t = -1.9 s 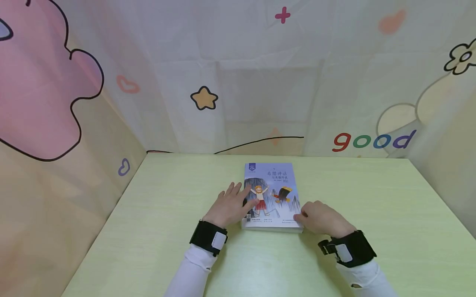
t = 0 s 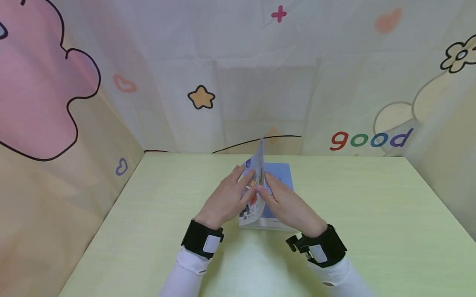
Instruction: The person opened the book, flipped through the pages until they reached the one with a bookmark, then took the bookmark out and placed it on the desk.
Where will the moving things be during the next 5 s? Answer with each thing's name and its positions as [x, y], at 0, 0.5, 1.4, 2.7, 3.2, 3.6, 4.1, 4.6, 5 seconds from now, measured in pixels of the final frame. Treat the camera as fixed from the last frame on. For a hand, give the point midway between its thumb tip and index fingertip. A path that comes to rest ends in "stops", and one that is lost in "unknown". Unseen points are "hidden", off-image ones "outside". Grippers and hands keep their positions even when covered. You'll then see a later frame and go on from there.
paperback book with a lavender cover: [266, 191] [264, 189] [263, 187] [255, 186] [254, 186] [250, 185] [248, 187] stops
left hand: [259, 178] [253, 175] [246, 181] [247, 187] [250, 185] [250, 191] [249, 194] [247, 194] [245, 193]
right hand: [259, 176] [243, 175] [236, 184] [236, 191] [244, 196] [243, 198] [260, 197] [272, 198] [280, 200]

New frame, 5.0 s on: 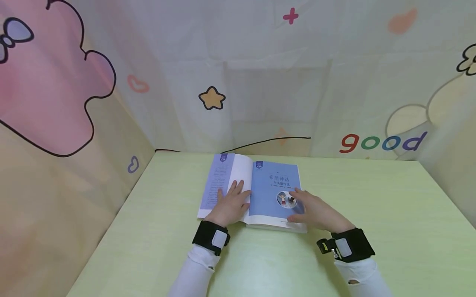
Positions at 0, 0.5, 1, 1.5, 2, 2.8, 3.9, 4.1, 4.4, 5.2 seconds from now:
right hand: [288, 202] [296, 207] [299, 209] [299, 209] [297, 202] [292, 201] [279, 195] [276, 194] [271, 188] [260, 173]

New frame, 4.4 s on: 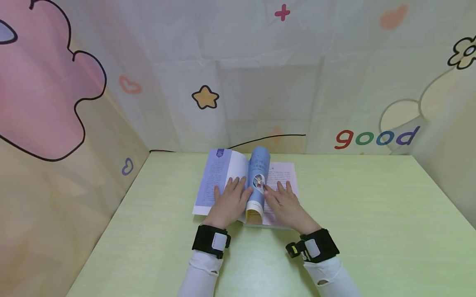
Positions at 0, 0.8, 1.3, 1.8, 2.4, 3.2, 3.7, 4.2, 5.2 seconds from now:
left hand: [251, 180] [254, 174] [256, 174] [256, 173] [264, 173] [266, 174] [264, 177] [253, 181] [242, 188]
right hand: [267, 187] [255, 172] [254, 170] [252, 169] [254, 166] [256, 168] [254, 176] [258, 178] [281, 189]

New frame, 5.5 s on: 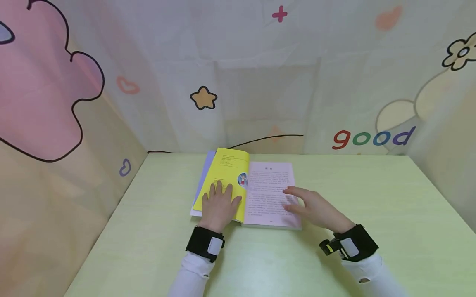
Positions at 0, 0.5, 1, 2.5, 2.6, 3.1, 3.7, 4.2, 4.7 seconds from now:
left hand: [239, 189] [239, 190] [239, 191] [240, 194] [241, 194] [241, 194] [241, 195] [246, 198] [256, 194]
right hand: [284, 196] [289, 204] [294, 204] [294, 209] [294, 209] [292, 209] [287, 196] [281, 183] [274, 182]

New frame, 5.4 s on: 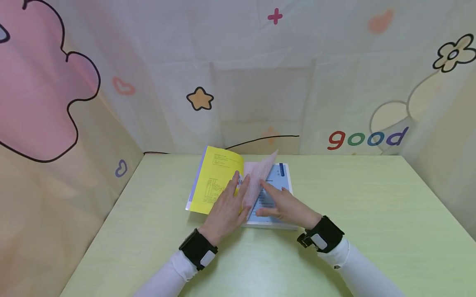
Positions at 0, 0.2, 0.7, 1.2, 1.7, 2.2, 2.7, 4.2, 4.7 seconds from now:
left hand: [252, 189] [251, 188] [248, 186] [246, 187] [243, 195] [243, 201] stops
right hand: [260, 193] [259, 195] [261, 197] [268, 199] [275, 198] [279, 201] [281, 202] unknown

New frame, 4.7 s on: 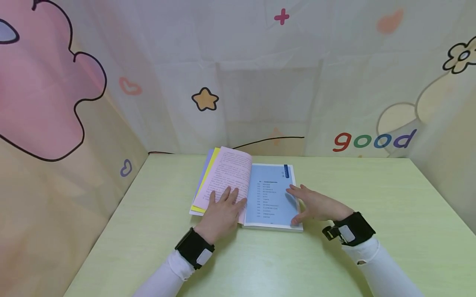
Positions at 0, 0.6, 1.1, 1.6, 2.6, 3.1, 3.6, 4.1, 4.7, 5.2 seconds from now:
left hand: [245, 202] [244, 201] [244, 201] [244, 201] [244, 201] [249, 201] [259, 199] [262, 200] [258, 198] [253, 207]
right hand: [288, 202] [288, 204] [287, 205] [286, 204] [286, 205] [284, 190] [281, 184] [274, 189] [268, 201] [269, 207]

